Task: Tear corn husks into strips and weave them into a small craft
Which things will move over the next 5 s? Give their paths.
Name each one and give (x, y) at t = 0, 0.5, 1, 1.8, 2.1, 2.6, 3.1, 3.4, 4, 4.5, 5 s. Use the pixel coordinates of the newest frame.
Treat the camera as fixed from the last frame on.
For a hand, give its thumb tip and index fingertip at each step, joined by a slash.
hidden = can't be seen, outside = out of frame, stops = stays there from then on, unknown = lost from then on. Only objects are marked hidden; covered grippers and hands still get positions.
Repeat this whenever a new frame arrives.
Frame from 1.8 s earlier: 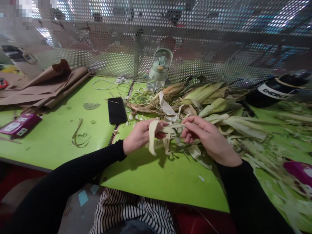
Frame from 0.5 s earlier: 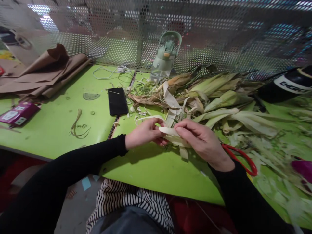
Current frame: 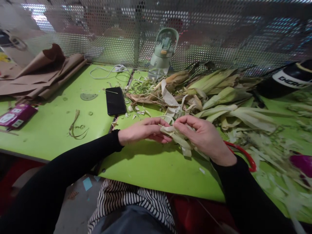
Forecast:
pale corn husk strip weaving: (171, 132) (173, 130) (173, 128) (169, 128) (166, 129) (165, 117) (169, 120) (166, 121) (171, 122) (168, 123) (173, 128)
left hand: (166, 130)/(170, 128) (173, 128)/(169, 129) (172, 127)/(166, 130) (169, 129)/(165, 130) (171, 135)/(167, 135) (164, 118)/(163, 122) (170, 123)/(170, 126) (166, 120)/(164, 120) (171, 129)/(165, 118) (168, 125)/(167, 115) (175, 136)/(172, 129)
right hand: (173, 123)/(174, 127) (178, 120)/(177, 125) (180, 119)/(179, 123) (171, 126)/(172, 130) (168, 129)/(168, 131) (160, 127)/(162, 126) (160, 133)/(162, 140) (148, 159)/(153, 166) (171, 125)/(177, 126) (172, 139)/(177, 145) (173, 126)/(174, 122)

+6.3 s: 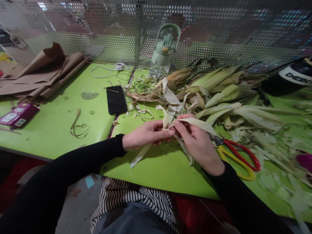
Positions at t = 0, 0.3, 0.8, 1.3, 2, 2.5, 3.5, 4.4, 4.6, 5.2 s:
pale corn husk strip weaving: (171, 125) (171, 126) (169, 127) (172, 132) (174, 133) (175, 134) (170, 126) (172, 135) (174, 137) (172, 134)
left hand: (178, 130)/(174, 133) (182, 130)/(170, 135) (173, 126)/(165, 140) (178, 132)/(167, 144) (178, 143)/(172, 142) (175, 138)/(173, 145) (175, 130)/(170, 131) (170, 140)/(172, 147) (177, 141)/(173, 147) (167, 138)/(172, 141)
right hand: (174, 120)/(173, 122) (174, 122)/(172, 123) (171, 126)/(169, 126) (175, 123)/(174, 126) (174, 128)/(179, 118) (177, 121)/(183, 115) (172, 129)/(174, 135) (169, 128)/(170, 135) (171, 126)/(170, 130) (184, 117)/(171, 129)

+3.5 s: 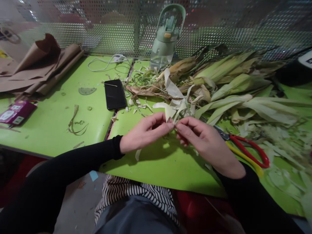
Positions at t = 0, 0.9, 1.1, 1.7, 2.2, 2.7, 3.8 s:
pale corn husk strip weaving: (172, 122) (174, 131) (176, 133) (173, 130) (174, 131) (175, 129) (169, 126)
left hand: (177, 126)/(172, 127) (171, 137)/(173, 144) (179, 137)/(175, 144) (168, 134)/(173, 137) (182, 133)/(172, 143) (174, 132)/(174, 133) (169, 125)/(166, 128)
right hand: (173, 125)/(176, 131) (171, 124)/(171, 131) (173, 122)/(171, 126) (187, 111)/(173, 125) (178, 120)/(172, 127) (181, 117)/(173, 123) (172, 118)/(171, 121)

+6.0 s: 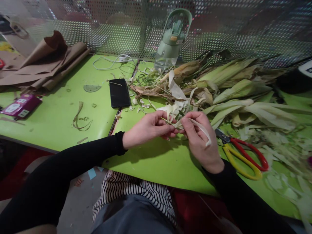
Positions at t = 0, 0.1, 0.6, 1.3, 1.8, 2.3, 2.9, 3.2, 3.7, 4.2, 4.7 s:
pale corn husk strip weaving: (175, 124) (175, 124) (175, 121) (174, 122) (173, 122) (180, 124) (176, 118) (173, 116) (173, 122) (167, 120) (173, 121)
left hand: (176, 127)/(174, 123) (176, 127)/(173, 123) (176, 124)/(169, 121) (175, 131)/(171, 130) (182, 132)/(170, 132) (181, 129)/(174, 131) (175, 118)/(169, 121) (175, 115)/(167, 117) (172, 124)/(170, 127) (178, 135)/(174, 136) (175, 125)/(175, 133)
right hand: (181, 118)/(182, 120) (180, 118)/(182, 120) (177, 118)/(174, 123) (176, 125)/(176, 127) (175, 125)/(175, 127) (188, 118)/(191, 108) (180, 127)/(178, 127) (173, 128)/(174, 128) (173, 126)/(170, 125) (172, 130)/(164, 126) (175, 126)/(176, 120)

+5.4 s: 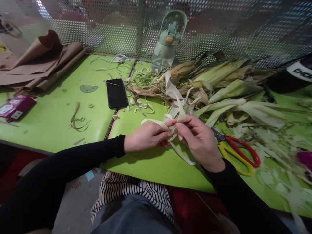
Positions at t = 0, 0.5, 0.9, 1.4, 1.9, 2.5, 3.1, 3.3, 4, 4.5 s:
pale corn husk strip weaving: (174, 129) (175, 130) (171, 131) (167, 133) (169, 133) (171, 130) (173, 128) (173, 130) (172, 128) (176, 127)
left hand: (173, 135)/(167, 144) (172, 131)/(171, 137) (172, 132)/(173, 135) (169, 136)/(170, 138) (169, 137)/(172, 135) (174, 133)/(175, 131) (174, 128)/(169, 127) (177, 132)/(170, 130) (176, 130)/(169, 126) (177, 130)/(167, 128)
right hand: (176, 123)/(170, 123) (187, 122)/(177, 127) (175, 130)/(175, 139) (171, 136)/(167, 138) (173, 133)/(171, 135) (173, 130)/(169, 130) (177, 127)/(174, 129) (176, 130)/(174, 133) (175, 126)/(175, 128) (180, 124)/(178, 124)

